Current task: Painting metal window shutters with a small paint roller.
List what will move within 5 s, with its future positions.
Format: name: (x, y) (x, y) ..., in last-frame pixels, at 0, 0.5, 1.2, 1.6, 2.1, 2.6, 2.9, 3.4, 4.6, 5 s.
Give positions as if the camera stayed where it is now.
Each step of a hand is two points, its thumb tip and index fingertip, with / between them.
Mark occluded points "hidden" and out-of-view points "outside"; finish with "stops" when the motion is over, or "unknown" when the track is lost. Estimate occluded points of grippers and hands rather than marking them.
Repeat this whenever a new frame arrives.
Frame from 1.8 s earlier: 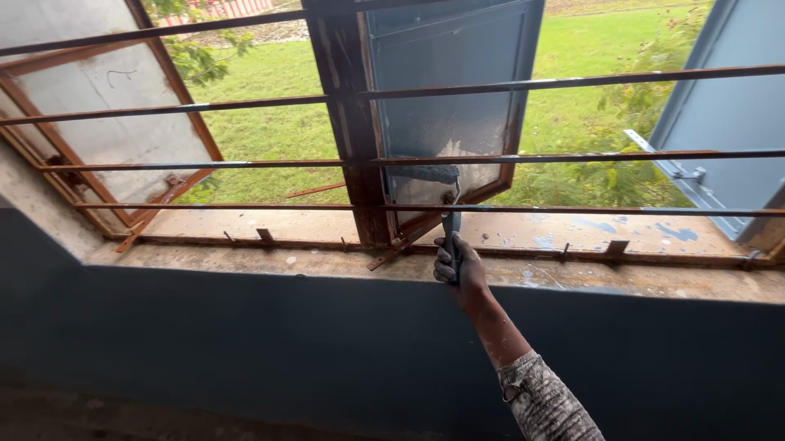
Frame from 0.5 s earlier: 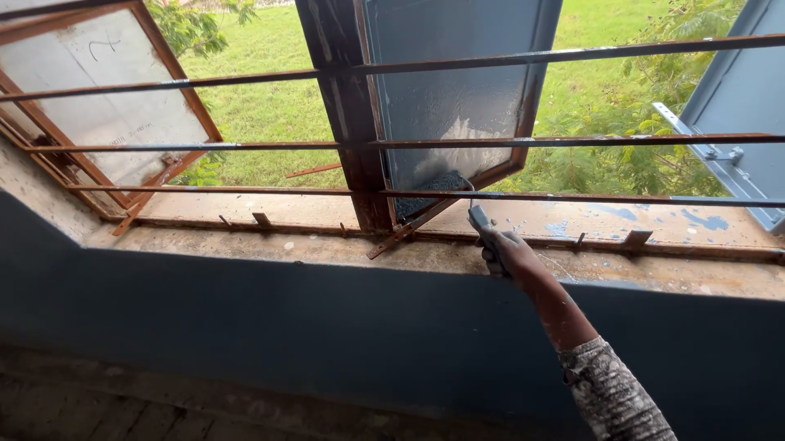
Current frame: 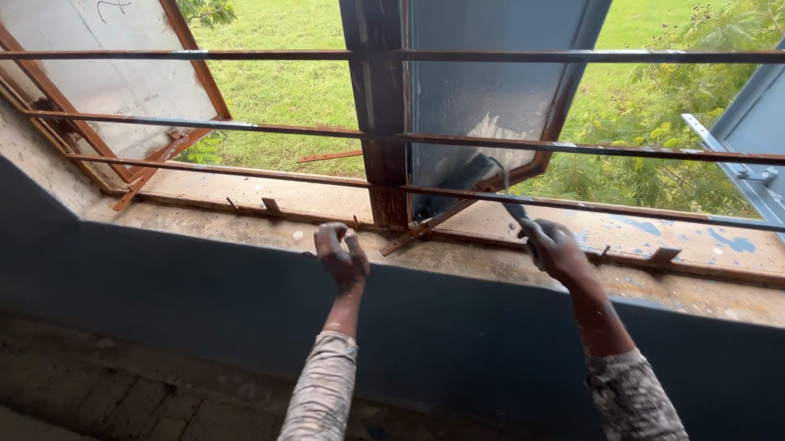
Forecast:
small paint roller: (500, 186) (486, 184) (480, 191) (501, 176) (517, 160) (510, 170) (511, 166) (526, 155) (541, 115) (517, 182)
left hand: (345, 231)/(344, 238) (348, 242)/(334, 237) (352, 239)/(347, 248) (334, 212)/(330, 219) (334, 209)/(331, 218) (334, 208)/(332, 218) (336, 209)/(334, 218) stops
right hand: (525, 224)/(520, 243) (518, 217)/(524, 223) (504, 221)/(506, 212) (527, 211)/(538, 207) (548, 191)/(559, 193) (542, 187)/(547, 180) (549, 193)/(566, 190) (556, 185)/(563, 197) (546, 162)/(539, 184) (543, 213)/(545, 233)

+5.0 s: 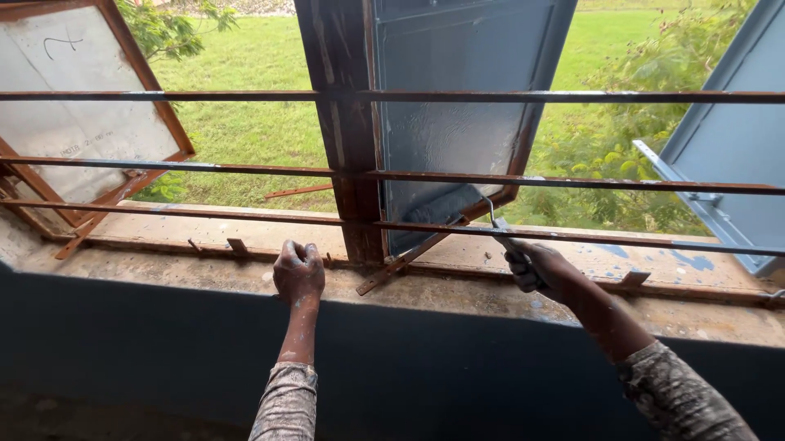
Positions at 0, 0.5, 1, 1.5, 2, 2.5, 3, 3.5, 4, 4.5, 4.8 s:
small paint roller: (488, 213) (472, 213) (476, 188) (500, 186) (511, 181) (521, 153) (560, 140) (486, 187) (500, 167) (505, 138) (503, 161)
right hand: (516, 242)/(520, 262) (494, 256)/(492, 276) (493, 237)/(489, 258) (521, 232)/(521, 252) (539, 210)/(542, 232) (553, 188)/(556, 211) (578, 186)/(575, 206) (541, 211)/(554, 198) (533, 207)/(550, 203) (522, 183)/(529, 182) (535, 205)/(538, 198)

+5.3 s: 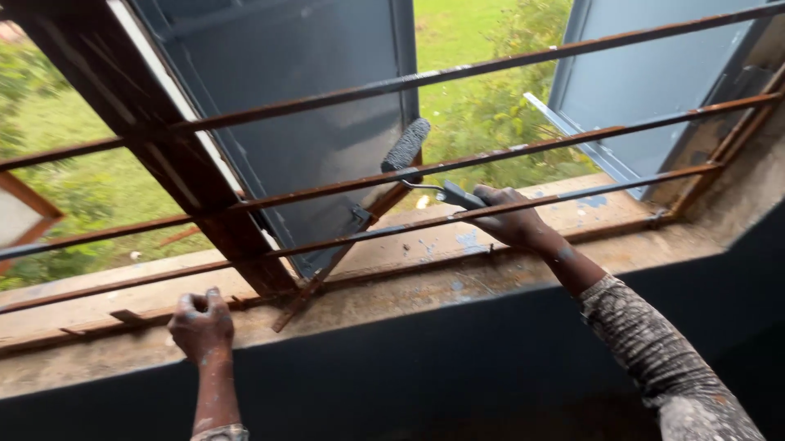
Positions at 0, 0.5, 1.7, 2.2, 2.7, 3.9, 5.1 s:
small paint roller: (420, 183) (391, 186) (371, 154) (357, 152) (368, 122) (395, 122) (400, 173)
right hand: (457, 218)/(480, 211) (434, 217)/(453, 205) (376, 223)/(385, 216) (333, 242)/(340, 192) (347, 124)/(331, 139) (394, 132)/(372, 149) (385, 177)/(375, 190)

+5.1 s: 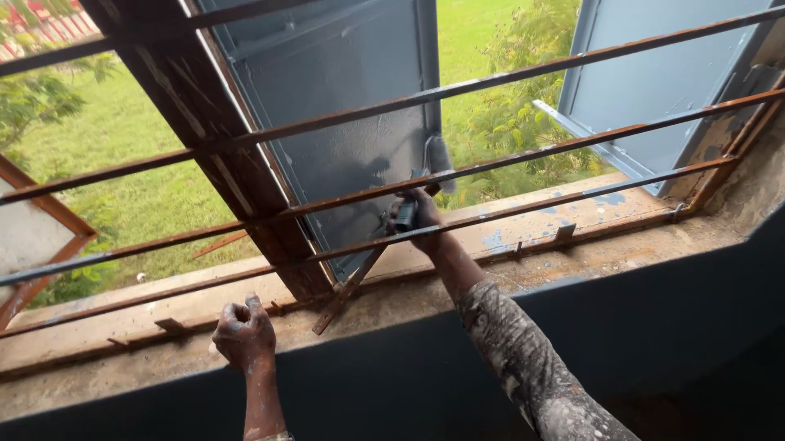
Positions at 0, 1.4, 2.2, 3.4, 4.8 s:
small paint roller: (424, 179) (416, 192) (434, 173) (420, 177) (406, 228)
left hand: (252, 299)/(256, 323) (236, 310)/(237, 333) (241, 310)/(242, 334) (239, 296)/(243, 322) (238, 297)/(241, 327)
right hand: (410, 183)/(401, 195) (437, 193)/(419, 205) (462, 181)/(454, 201) (452, 194)/(440, 216) (433, 236)/(447, 251)

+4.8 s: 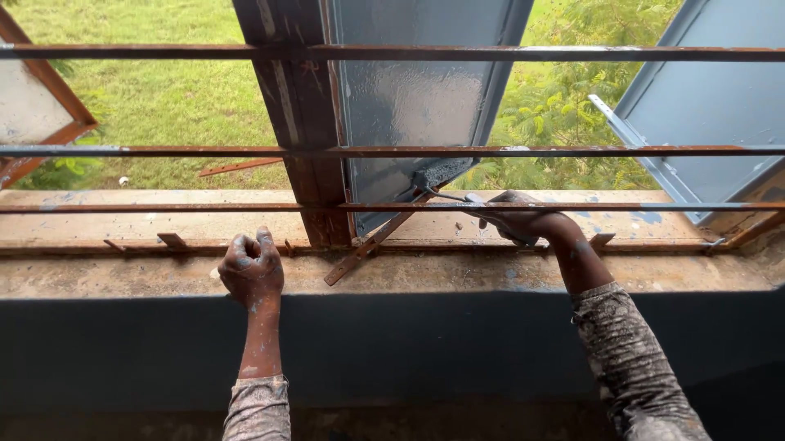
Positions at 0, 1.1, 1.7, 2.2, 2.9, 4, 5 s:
small paint roller: (449, 194) (422, 196) (377, 200) (388, 199) (373, 283) (406, 263) (410, 239)
right hand: (478, 209)/(485, 228) (445, 225)/(456, 248) (402, 237)/(414, 258) (417, 239)/(412, 263) (420, 321)/(429, 302) (461, 253)/(457, 240) (457, 267)/(465, 256)

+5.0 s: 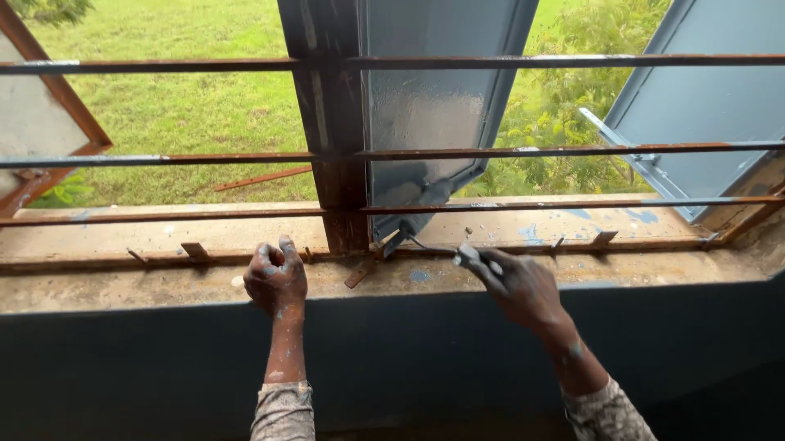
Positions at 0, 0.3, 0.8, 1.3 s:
small paint roller: (422, 243) (420, 236) (440, 239) (449, 240)
right hand: (470, 266)/(476, 258) (472, 262)/(475, 257) (479, 270)/(480, 261) (494, 277)/(493, 269)

